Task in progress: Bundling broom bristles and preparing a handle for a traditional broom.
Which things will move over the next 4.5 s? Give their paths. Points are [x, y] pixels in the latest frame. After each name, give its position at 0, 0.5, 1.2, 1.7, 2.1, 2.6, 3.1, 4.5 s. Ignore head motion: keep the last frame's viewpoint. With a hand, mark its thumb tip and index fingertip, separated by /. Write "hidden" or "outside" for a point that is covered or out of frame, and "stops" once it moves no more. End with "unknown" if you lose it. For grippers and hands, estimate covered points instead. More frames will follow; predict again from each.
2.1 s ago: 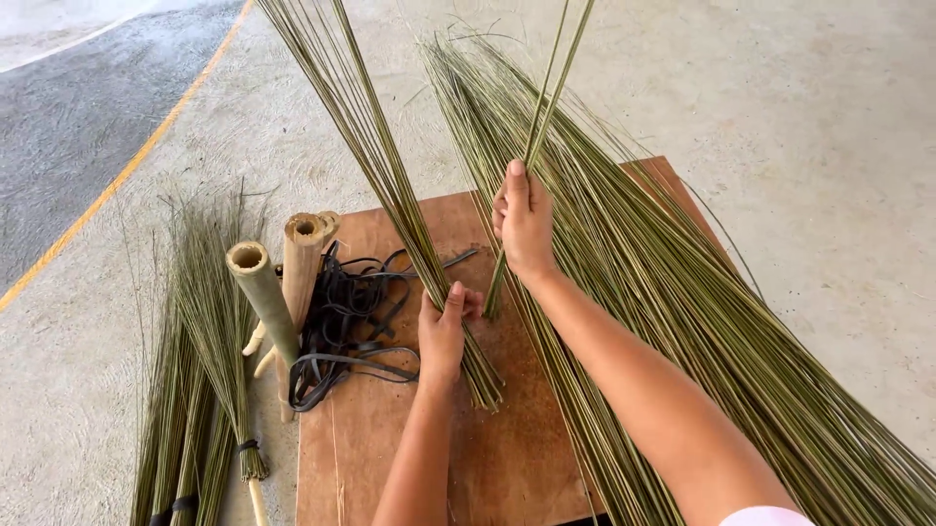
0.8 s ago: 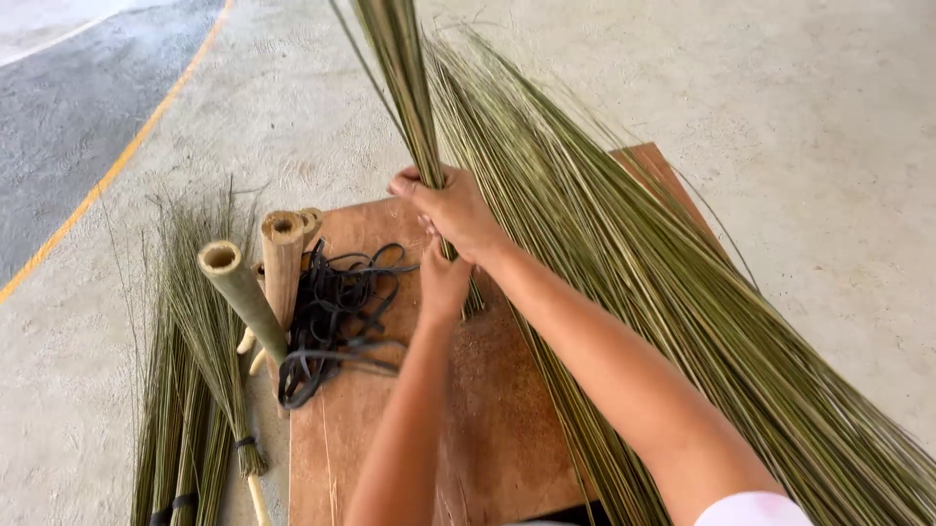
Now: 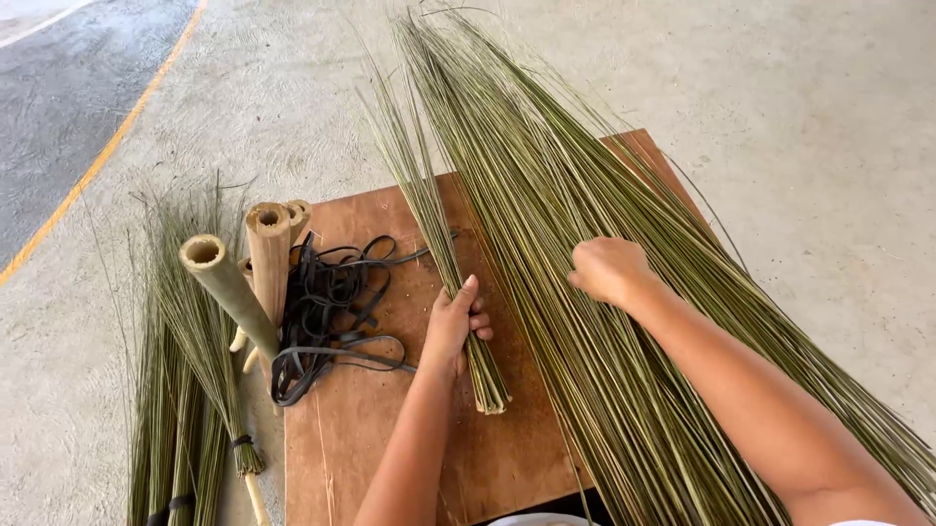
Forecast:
small bundle of green broom bristles: [436, 241] [419, 220] [459, 188] [434, 162] [439, 101] [440, 159] [432, 149] [419, 183]
left hand: [470, 279]/[463, 290] [470, 280]/[467, 289] [497, 247]/[501, 238] [459, 189]/[441, 168] [464, 106]/[428, 73] [480, 239]/[464, 222] [472, 232]/[438, 212] [468, 260]/[461, 256]
right hand: [567, 281]/[600, 285] [575, 231]/[584, 245] [480, 149]/[478, 160] [385, 129]/[404, 113] [384, 9]/[386, 44] [404, 199]/[401, 194] [386, 184]/[396, 162] [409, 238]/[395, 205]

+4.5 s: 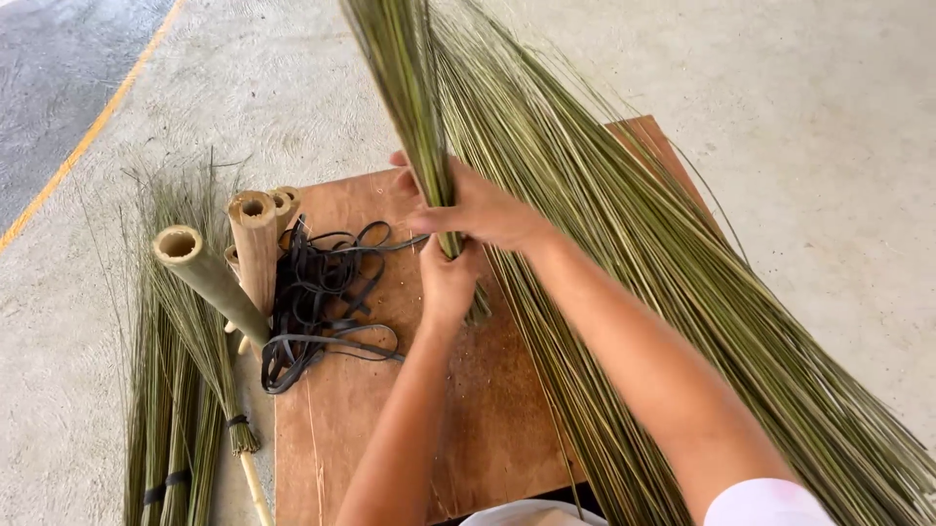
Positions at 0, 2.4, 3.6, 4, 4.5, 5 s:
small bundle of green broom bristles: [429, 158] [407, 188] [436, 171] [458, 121] [426, 133] [447, 140]
left hand: [478, 240]/[471, 235] [465, 263]/[460, 270] [466, 232]/[424, 205] [483, 206]/[440, 179] [476, 214]/[464, 199] [494, 236]/[492, 226]
right hand: [419, 215]/[404, 181] outside/[601, 56] [468, 126]/[430, 131] [407, 86]/[404, 103] [379, 155]/[386, 138] [401, 153]/[400, 157]

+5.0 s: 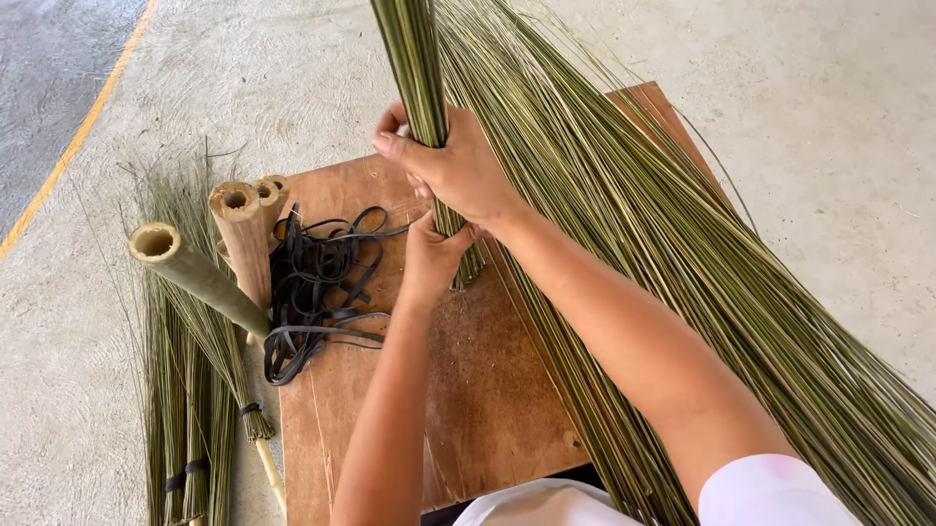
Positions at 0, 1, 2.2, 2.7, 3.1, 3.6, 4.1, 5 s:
small bundle of green broom bristles: [427, 124] [411, 149] [413, 161] [427, 167] [456, 163] [457, 147] [442, 137] [436, 148]
left hand: [483, 223]/[480, 213] [476, 200]/[473, 198] [469, 191]/[466, 201] [479, 200]/[484, 198] [506, 202]/[494, 157] [505, 217]/[503, 200] [486, 216]/[483, 198] [504, 251]/[481, 205]
right hand: [376, 140]/[377, 144] [502, 294]/[541, 274] [528, 166]/[519, 188] outside/[604, 2] unknown

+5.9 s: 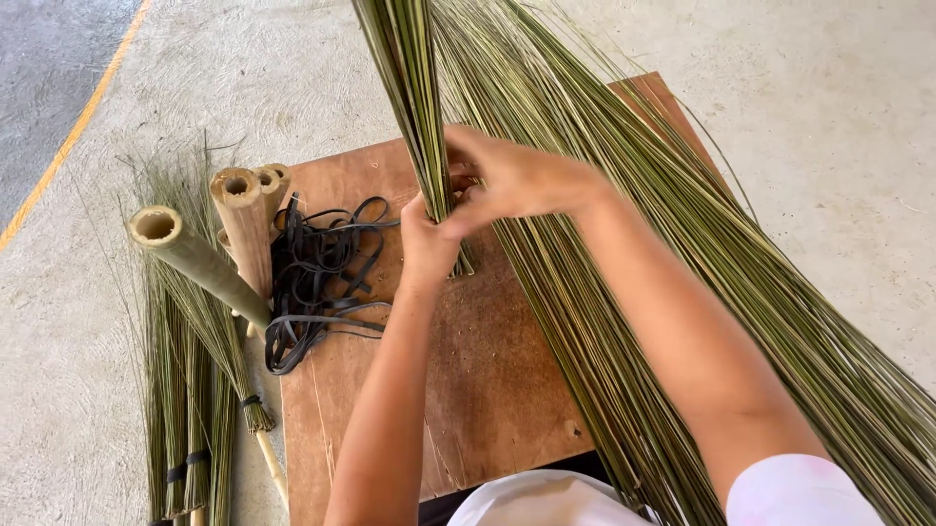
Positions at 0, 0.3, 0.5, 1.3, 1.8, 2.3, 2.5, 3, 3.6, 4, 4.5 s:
small bundle of green broom bristles: [424, 139] [404, 144] [408, 150] [436, 175] [424, 187] [427, 160] [430, 128] [406, 117] [416, 147] [401, 155] [404, 155]
left hand: [469, 203]/[466, 192] [461, 178]/[458, 181] [458, 183]/[452, 192] [493, 240]/[487, 246] [473, 260]/[478, 258] [467, 208]/[460, 177] [476, 153]/[455, 126] [458, 149]/[392, 105] [467, 212]/[462, 213] [459, 205]/[451, 210] [458, 209]/[449, 211]
right hand: [439, 223]/[425, 154] [501, 281]/[539, 277] [512, 279]/[539, 277] [502, 169]/[502, 186] [447, 172]/[445, 184] [374, 123]/[400, 115] [372, 62]/[389, 56] [326, 72]/[345, 64] [442, 204]/[419, 120] [490, 270]/[523, 271] [504, 259]/[508, 249]

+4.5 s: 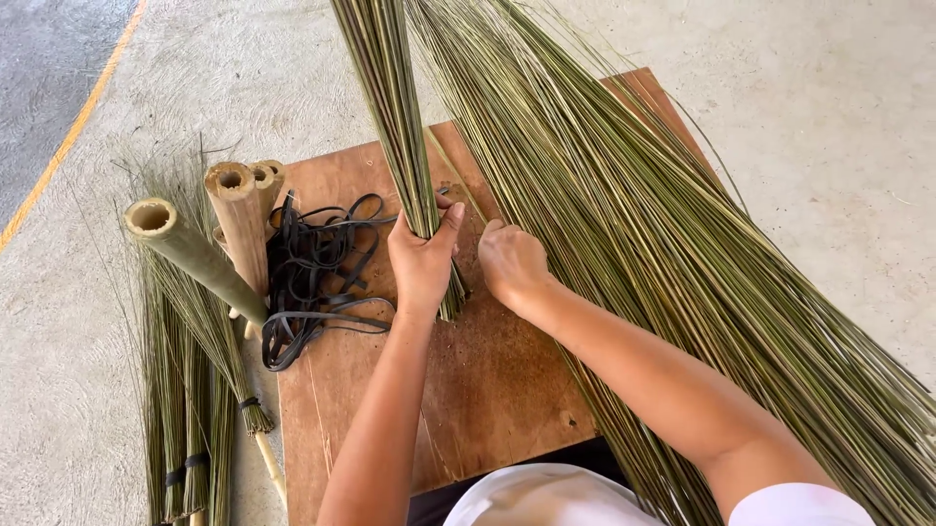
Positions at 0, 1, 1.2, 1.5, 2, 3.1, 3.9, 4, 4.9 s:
small bundle of green broom bristles: [405, 153] [438, 162] [453, 164] [445, 167] [439, 168] [433, 175] [445, 170] [443, 171] [418, 156]
large pile of loose green bristles: [643, 256] [643, 256] [643, 256] [643, 256] [643, 256] [643, 256] [638, 264] [637, 264] [630, 281]
left hand: [458, 207]/[450, 209] [502, 219]/[495, 226] [505, 220]/[494, 205] [493, 225]/[488, 208] [478, 223]/[471, 208] [484, 242]/[474, 232] [489, 242]/[482, 227] [489, 236]/[482, 220] [470, 207]/[457, 173]
right hand: [503, 258]/[507, 248] [495, 148]/[496, 150] [481, 65]/[479, 68] [492, 25]/[486, 36] [568, 56]/[562, 58] [698, 84]/[699, 94] [655, 172]/[705, 163] [644, 182]/[692, 176] [704, 225]/[710, 224]

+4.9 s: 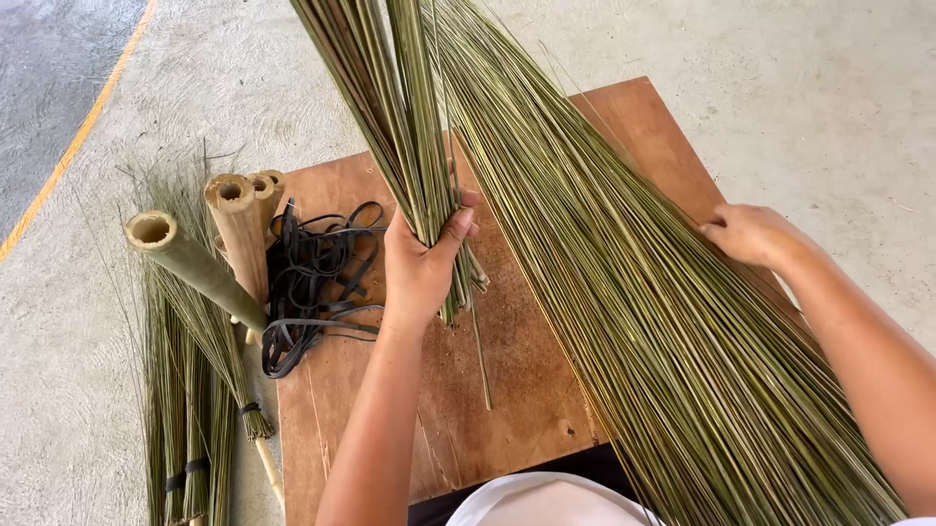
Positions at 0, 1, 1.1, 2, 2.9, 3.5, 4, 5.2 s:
small bundle of green broom bristles: [414, 161] [412, 166] [406, 161] [396, 99] [435, 121] [427, 120] [461, 106] [416, 130]
left hand: [466, 212]/[454, 178] [469, 216]/[458, 185] [467, 212]/[453, 176] [444, 117]/[432, 90] [486, 218]/[465, 194] [464, 221]/[439, 182] [383, 224]/[365, 199] [358, 240]/[373, 221]
right hand: [706, 228]/[712, 226] [737, 305]/[727, 312] [736, 292]/[729, 294] [582, 200]/[582, 189] [393, 154]/[395, 146] [386, 186]/[389, 181] [393, 77]/[391, 83] [383, 177]/[386, 175]

